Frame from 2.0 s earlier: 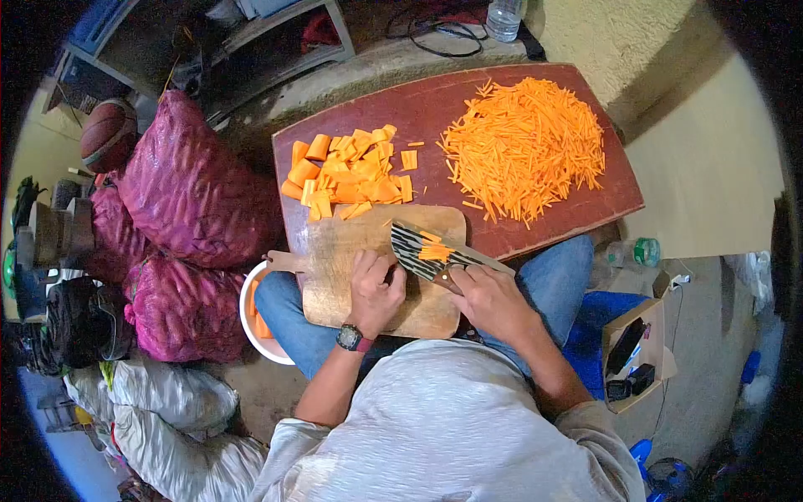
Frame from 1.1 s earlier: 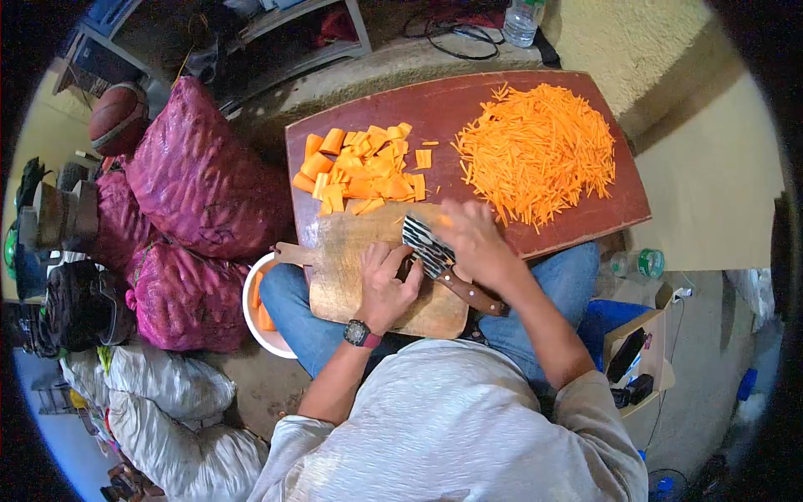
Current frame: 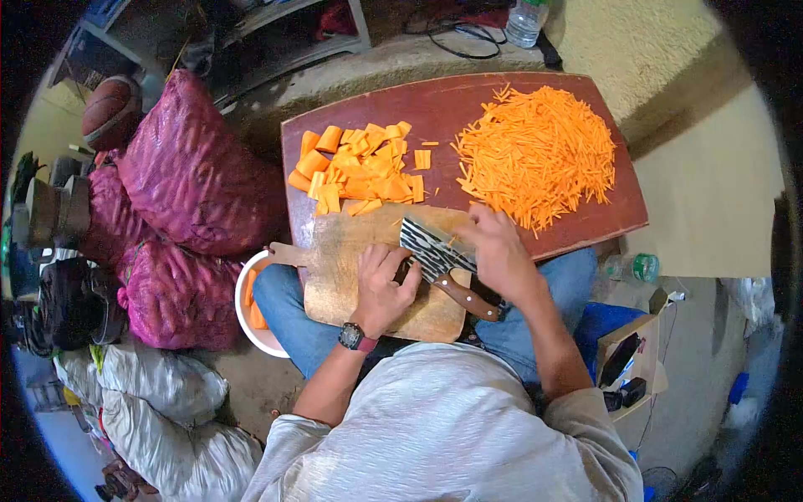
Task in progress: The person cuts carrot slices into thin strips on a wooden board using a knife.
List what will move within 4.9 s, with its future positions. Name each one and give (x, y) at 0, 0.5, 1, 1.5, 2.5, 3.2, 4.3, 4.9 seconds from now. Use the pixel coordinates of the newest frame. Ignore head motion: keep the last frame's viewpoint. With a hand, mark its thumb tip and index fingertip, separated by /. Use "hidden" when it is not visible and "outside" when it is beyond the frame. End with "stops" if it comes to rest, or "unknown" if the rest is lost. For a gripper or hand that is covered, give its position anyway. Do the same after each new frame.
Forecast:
cleaver with striped blade and wooden handle: (439, 257) (435, 254) (445, 259) (445, 259) (449, 253) (439, 256) (421, 258) (420, 261)
left hand: (415, 266)/(410, 256) (410, 263)/(405, 255) (383, 191)/(379, 173) (383, 176)/(384, 151) (396, 259)/(395, 245) (413, 264)/(405, 247) (415, 286)/(422, 260) (411, 291)/(419, 262)
right hand: (474, 243)/(463, 230) (459, 294)/(452, 274) (462, 307)/(450, 276) (461, 305)/(450, 275) (467, 292)/(462, 252) (460, 286)/(456, 259) (450, 302)/(443, 268) (448, 304)/(442, 273)

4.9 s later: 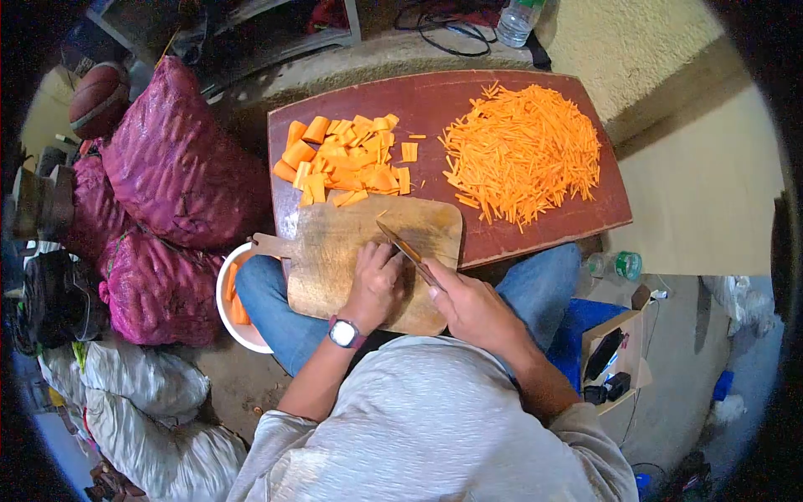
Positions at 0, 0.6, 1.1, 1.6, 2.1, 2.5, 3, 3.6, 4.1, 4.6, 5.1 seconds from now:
cleaver with striped blade and wooden handle: (408, 251) (402, 250) (396, 248) (396, 252) (401, 240) (399, 239) (398, 262) (427, 234) (479, 215) (443, 250) (437, 254)
flat carrot slice: hidden hidden hidden (405, 255) (405, 252) (408, 255) (408, 254) (425, 221) hidden hidden hidden
left hand: (396, 283)/(404, 253) (397, 281)/(402, 256) (398, 281)/(399, 264) (398, 274)/(397, 264) (393, 266)/(391, 261) (401, 260)/(395, 254) (365, 266)/(363, 266) (376, 269)/(371, 269) (464, 168)/(462, 143) (444, 209)/(445, 198) (462, 244)/(453, 244)
right hand: (436, 295)/(429, 264) (430, 292)/(421, 259) (424, 287)/(416, 256) (419, 286)/(413, 257) (430, 277)/(422, 248) (430, 280)/(424, 251) (431, 289)/(422, 266) (440, 279)/(439, 247) (491, 259)/(480, 227) (452, 292)/(443, 262) (455, 302)/(444, 274)

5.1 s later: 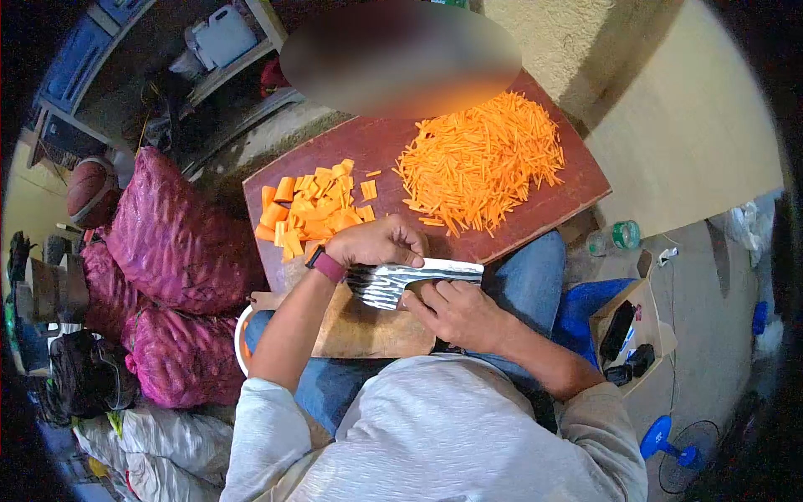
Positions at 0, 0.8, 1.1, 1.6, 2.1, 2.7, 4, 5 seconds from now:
cleaver with striped blade and wooden handle: (401, 280) (406, 278) (406, 277) (411, 277) (390, 279) stops
left hand: (424, 265)/(419, 266) (426, 192)/(436, 182) (408, 208)/(425, 190) (395, 236)/(406, 216) (349, 303)/(345, 285) (348, 307)/(342, 296) (341, 215)/(329, 198) (315, 195)/(310, 171)
right hand: (429, 319)/(412, 296) (415, 312)/(399, 289) (416, 312)/(402, 287) (415, 313)/(399, 289) (413, 311)/(400, 292) (401, 321)/(387, 299) (410, 321)/(391, 297) (410, 321)/(393, 295)

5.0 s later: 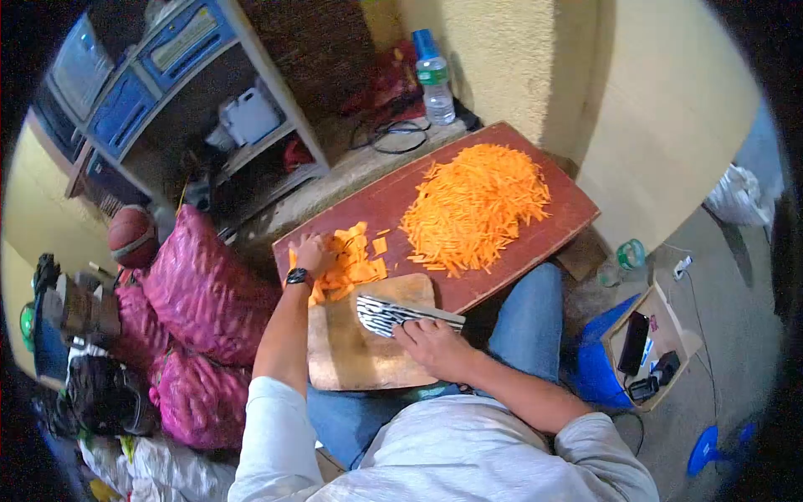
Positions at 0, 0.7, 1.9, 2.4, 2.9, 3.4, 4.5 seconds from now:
stack of carrot slices: hidden hidden (311, 246) (313, 284) (371, 337) (371, 337) (404, 322)
left hand: (335, 254)/(330, 234) (322, 244)/(324, 231) (328, 256)/(328, 253) (329, 294)/(325, 284) (364, 340)/(360, 336) (364, 342)/(359, 327) (409, 333)/(390, 296)
right hand: (417, 350)/(400, 327) (417, 351)/(398, 329) (418, 350)/(399, 328) (415, 352)/(398, 329) (415, 352)/(396, 330) (417, 351)/(396, 328) (420, 332)/(408, 303)

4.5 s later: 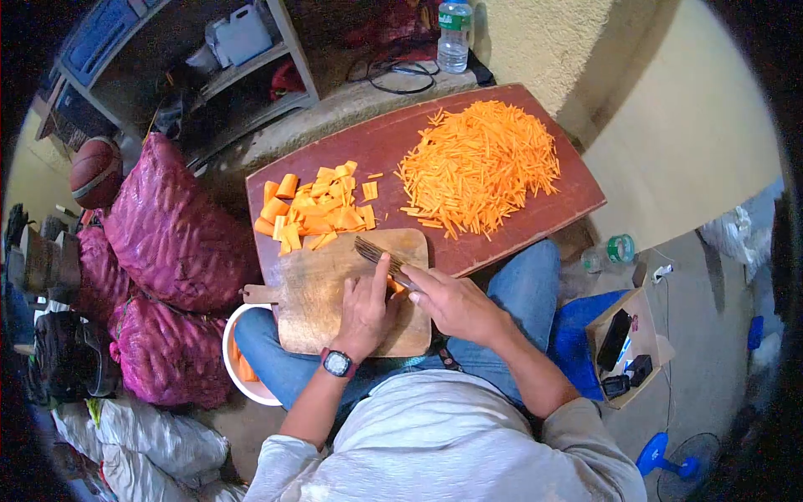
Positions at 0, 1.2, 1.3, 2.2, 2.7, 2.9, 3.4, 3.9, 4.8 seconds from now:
cleaver with striped blade and wooden handle: (390, 264) (391, 267) (391, 266) (403, 271) (406, 271) (396, 264) (397, 266) (394, 265) (382, 258)
stack of carrot slices: (394, 285) hidden hidden hidden (394, 266) stops
left hand: (397, 296)/(382, 253) (394, 296)/(391, 276) (395, 296)/(391, 275) (396, 298)/(399, 276) stops
right hand: (415, 301)/(404, 265) (410, 315)/(406, 273) (410, 315)/(407, 277) (428, 316)/(424, 279) (435, 316)/(430, 287) (424, 304)/(417, 276) (424, 309)/(418, 280) (421, 308)/(415, 279) (411, 296)/(403, 267)

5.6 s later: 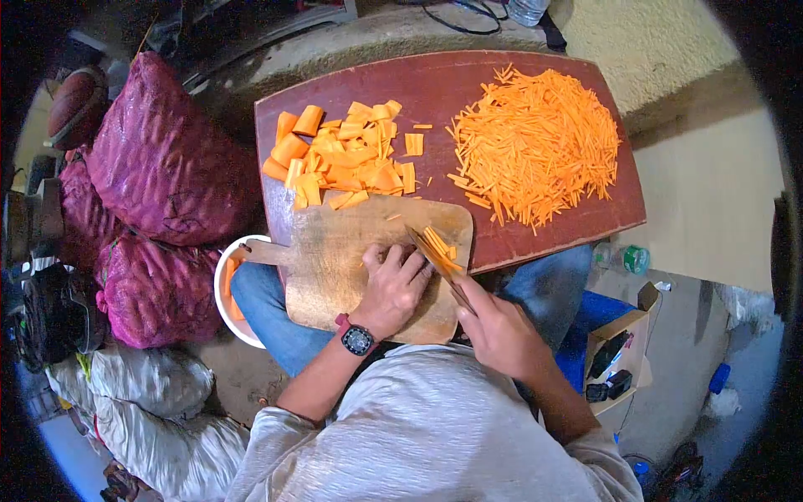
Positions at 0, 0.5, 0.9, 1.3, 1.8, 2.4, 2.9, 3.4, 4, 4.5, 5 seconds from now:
cleaver with striped blade and wooden handle: (438, 261) (429, 254) (425, 250) (423, 250) (433, 263) (433, 262) (421, 251) (426, 255) (437, 268) (426, 255) (433, 264)
right hand: (464, 315)/(460, 279) (458, 307)/(454, 271) (456, 305)/(450, 271) (449, 301)/(446, 264) (459, 310)/(454, 278) (456, 313)/(454, 277) (443, 294)/(441, 259) (448, 299)/(445, 267) (460, 314)/(458, 280) (448, 302)/(445, 269) (455, 310)/(453, 276)

